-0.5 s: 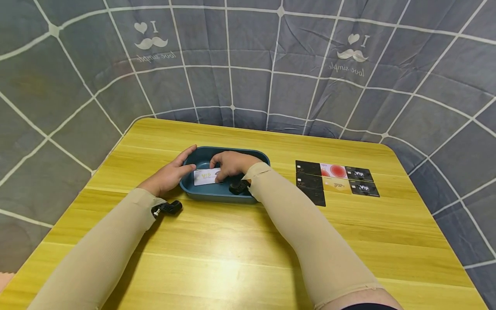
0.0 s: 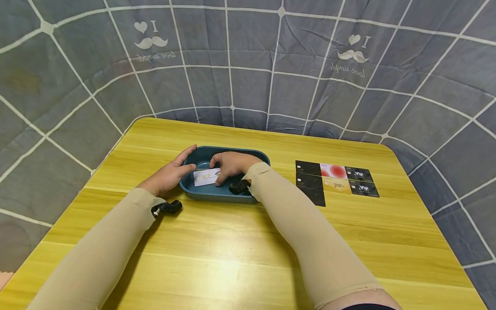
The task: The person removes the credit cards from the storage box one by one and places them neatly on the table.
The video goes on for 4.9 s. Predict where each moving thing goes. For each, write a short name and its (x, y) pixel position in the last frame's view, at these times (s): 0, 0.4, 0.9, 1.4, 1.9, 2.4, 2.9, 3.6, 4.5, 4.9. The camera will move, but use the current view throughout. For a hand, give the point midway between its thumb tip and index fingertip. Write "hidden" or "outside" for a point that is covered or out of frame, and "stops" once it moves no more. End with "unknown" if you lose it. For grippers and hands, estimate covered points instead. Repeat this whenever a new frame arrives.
white credit card: (207, 177) (207, 177) (207, 178) (207, 179) (207, 179) (207, 178) (206, 177) (207, 173) (268, 152) (323, 166)
right hand: (210, 176) (212, 177) (213, 178) (215, 177) (215, 179) (216, 176) (215, 175) (213, 167) (276, 148) (333, 164)

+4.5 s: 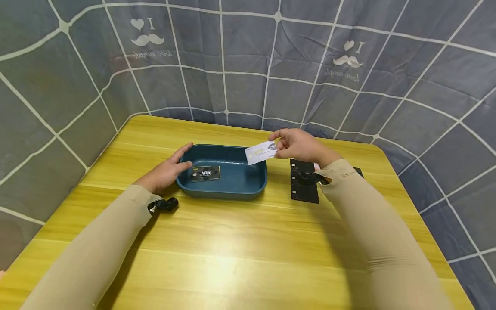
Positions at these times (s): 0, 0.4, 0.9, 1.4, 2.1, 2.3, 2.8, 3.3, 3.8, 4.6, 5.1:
white credit card: (261, 152) (315, 167) (338, 196) (334, 197) stops
right hand: (270, 148) (325, 166) (347, 197) (342, 199) (341, 199) (341, 201) (340, 202) (339, 201) (339, 200) (287, 155) (253, 148)

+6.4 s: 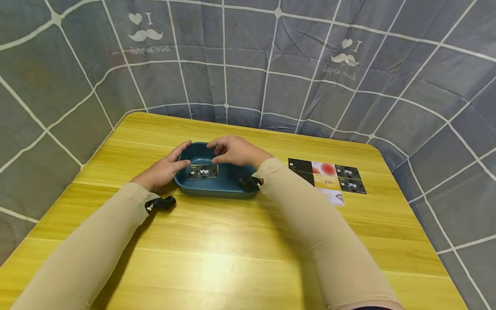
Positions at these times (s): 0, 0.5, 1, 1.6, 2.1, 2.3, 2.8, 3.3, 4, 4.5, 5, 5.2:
black VIP card: (204, 171) (204, 171) (204, 171) (204, 171) (204, 171) (204, 171) (203, 172) (199, 172) (202, 157) (222, 143) (278, 136) (302, 141)
right hand: (206, 154) (206, 162) (210, 172) (211, 172) (211, 172) (211, 172) (210, 172) (208, 170) (209, 151) (230, 138) (286, 134) (311, 140)

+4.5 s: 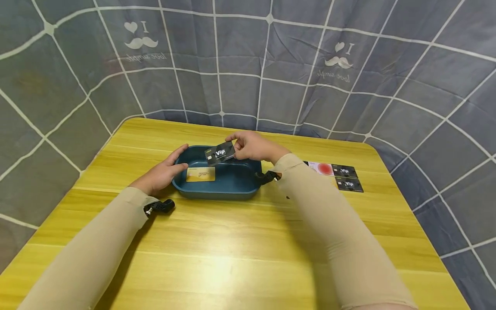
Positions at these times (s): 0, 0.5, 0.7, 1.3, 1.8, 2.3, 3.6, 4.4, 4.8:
black VIP card: (220, 153) (275, 144) (300, 147) (338, 163) (345, 175) (353, 193) (356, 202) (355, 203) (352, 204)
right hand: (228, 147) (283, 141) (308, 145) (347, 161) (355, 172) (364, 191) (366, 202) stops

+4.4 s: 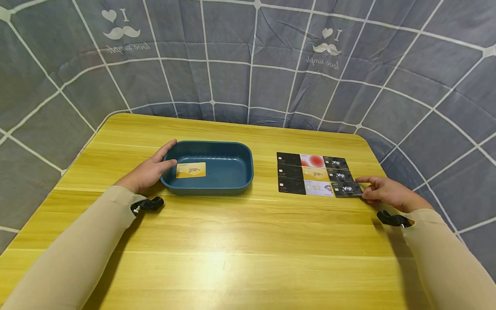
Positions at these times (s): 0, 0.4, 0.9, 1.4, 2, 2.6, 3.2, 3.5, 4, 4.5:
right hand: (357, 189) (356, 190) (352, 191) (352, 191) (341, 167) (294, 140) (259, 135) (245, 135) (225, 138) (205, 144)

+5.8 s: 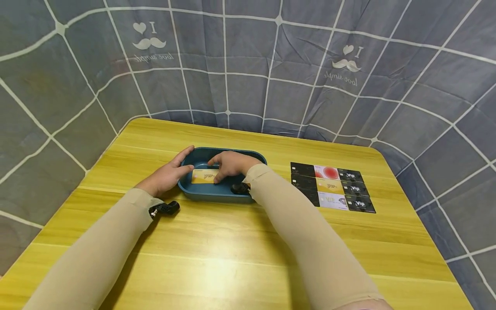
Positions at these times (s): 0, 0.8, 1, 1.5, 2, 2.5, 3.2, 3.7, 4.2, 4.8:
gold credit card: (205, 176) (205, 176) (205, 177) (206, 176) (204, 179) (204, 181) (205, 178) (204, 179) (204, 175) (217, 162)
right hand: (207, 173) (207, 176) (207, 176) (208, 176) (208, 179) (208, 181) (209, 177) (208, 176) (207, 171) (220, 159)

